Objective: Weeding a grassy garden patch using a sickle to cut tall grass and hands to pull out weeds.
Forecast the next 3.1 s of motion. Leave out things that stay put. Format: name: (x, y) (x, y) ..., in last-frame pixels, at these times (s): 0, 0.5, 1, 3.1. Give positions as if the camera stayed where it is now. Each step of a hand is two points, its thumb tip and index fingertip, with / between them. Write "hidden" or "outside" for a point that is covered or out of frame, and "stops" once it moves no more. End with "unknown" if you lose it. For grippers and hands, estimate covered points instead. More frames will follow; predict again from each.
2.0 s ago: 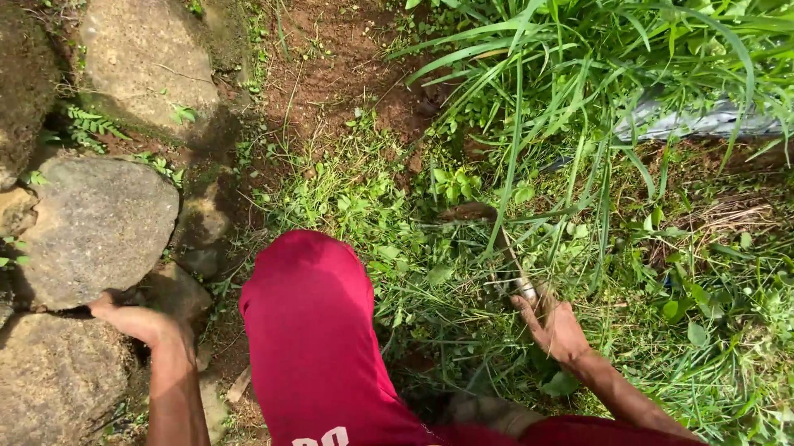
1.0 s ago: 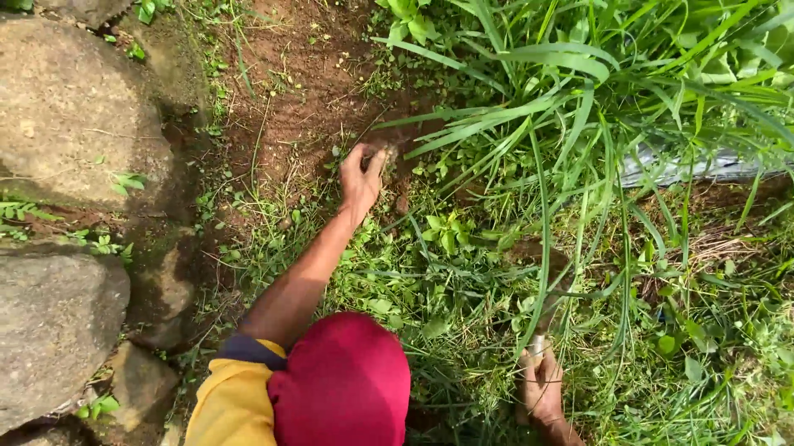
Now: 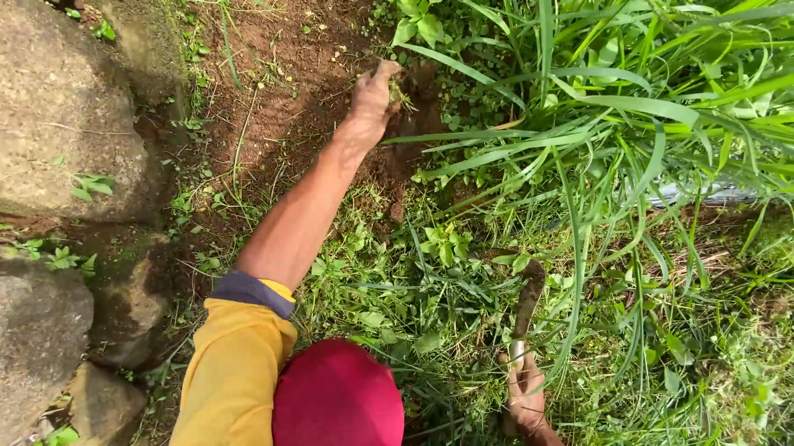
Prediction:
sickle with wooden handle: (522, 322) (520, 322) (526, 323) (463, 305)
small weed tuft with soil: (398, 93) (392, 82) (384, 126) hidden
left hand: (393, 61)/(395, 70) (409, 135)/(401, 135) (384, 161)/(384, 150) (108, 416)/outside
right hand: (508, 366)/(512, 344) (508, 362)/(517, 337) (512, 361)/(517, 337) (503, 350)/(492, 337)

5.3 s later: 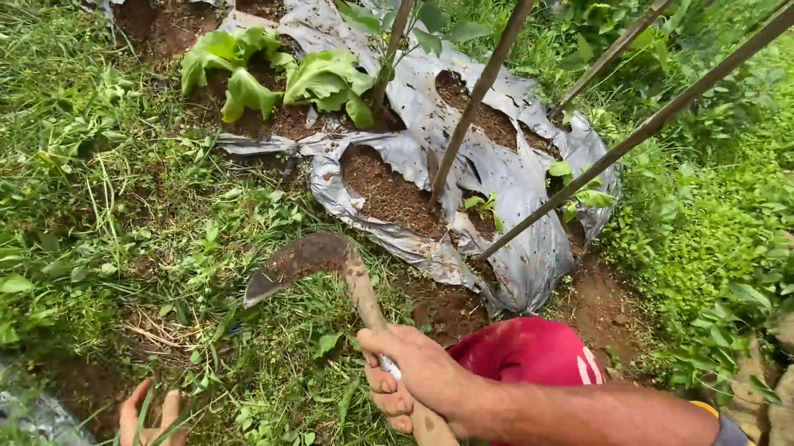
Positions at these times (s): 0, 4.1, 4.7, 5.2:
sickle with wooden handle: (368, 310) (324, 404) (247, 355) (195, 374)
left hand: (175, 385)/(144, 386) (237, 445)/(224, 425) outside outside
right hand: (356, 332)/(373, 357) outside (243, 372)/(257, 380) (206, 387)/(220, 390)

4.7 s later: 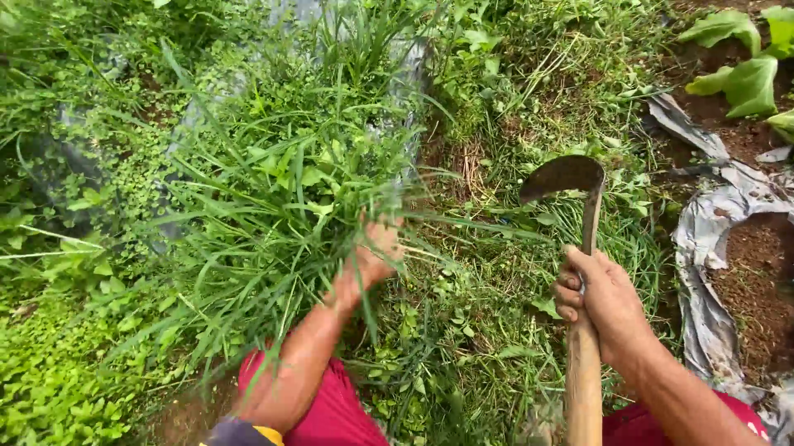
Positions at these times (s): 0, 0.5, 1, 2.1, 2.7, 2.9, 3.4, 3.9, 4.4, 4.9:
sickle with wooden handle: (588, 248) (527, 216) (541, 288) (509, 260) (508, 270) (516, 272) (502, 271) (506, 275) (520, 275) (470, 273)
handful of small leafy weeds: hidden hidden hidden hidden hidden hidden hidden hidden (367, 311) (358, 293)
left hand: (379, 243)/(381, 218) (356, 270)/(346, 242) (366, 256)/(355, 258) (362, 268)/(370, 258) (364, 272)/(362, 269) (362, 288)/(356, 283) (369, 290)/(369, 267) (366, 282)/(371, 269) (363, 310)/(376, 298) (360, 289)/(360, 281)
right hand: (568, 252)/(569, 268) (519, 230)/(523, 242) (533, 301)/(542, 315) (501, 268)/(499, 269) (507, 285)/(509, 277) (512, 285)/(518, 278) (495, 281)/(499, 292) (503, 289)/(502, 290) (515, 284)/(516, 297) (472, 284)/(468, 296)

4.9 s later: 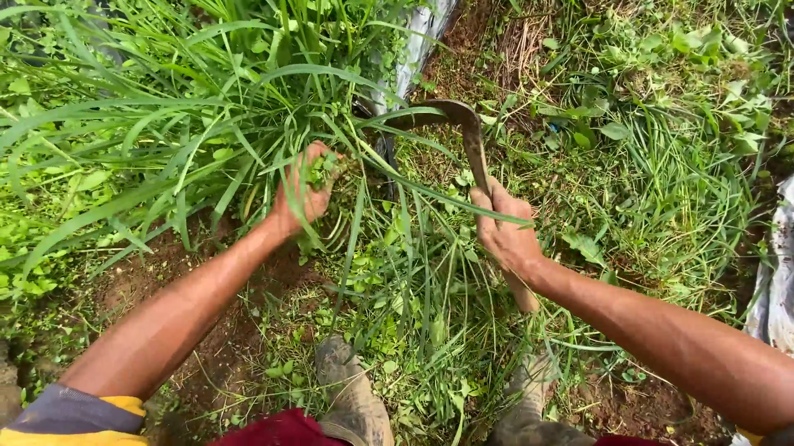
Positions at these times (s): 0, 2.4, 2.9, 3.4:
sickle with wooden handle: (479, 171) (436, 248) (468, 185) (463, 192)
left hand: (326, 164)/(329, 156) (313, 206)/(315, 203) (335, 190)/(358, 177) (316, 209)/(343, 197)
right hand: (479, 186)/(469, 204) (459, 272)/(462, 272) (480, 197)/(468, 204) (470, 218)/(468, 195)

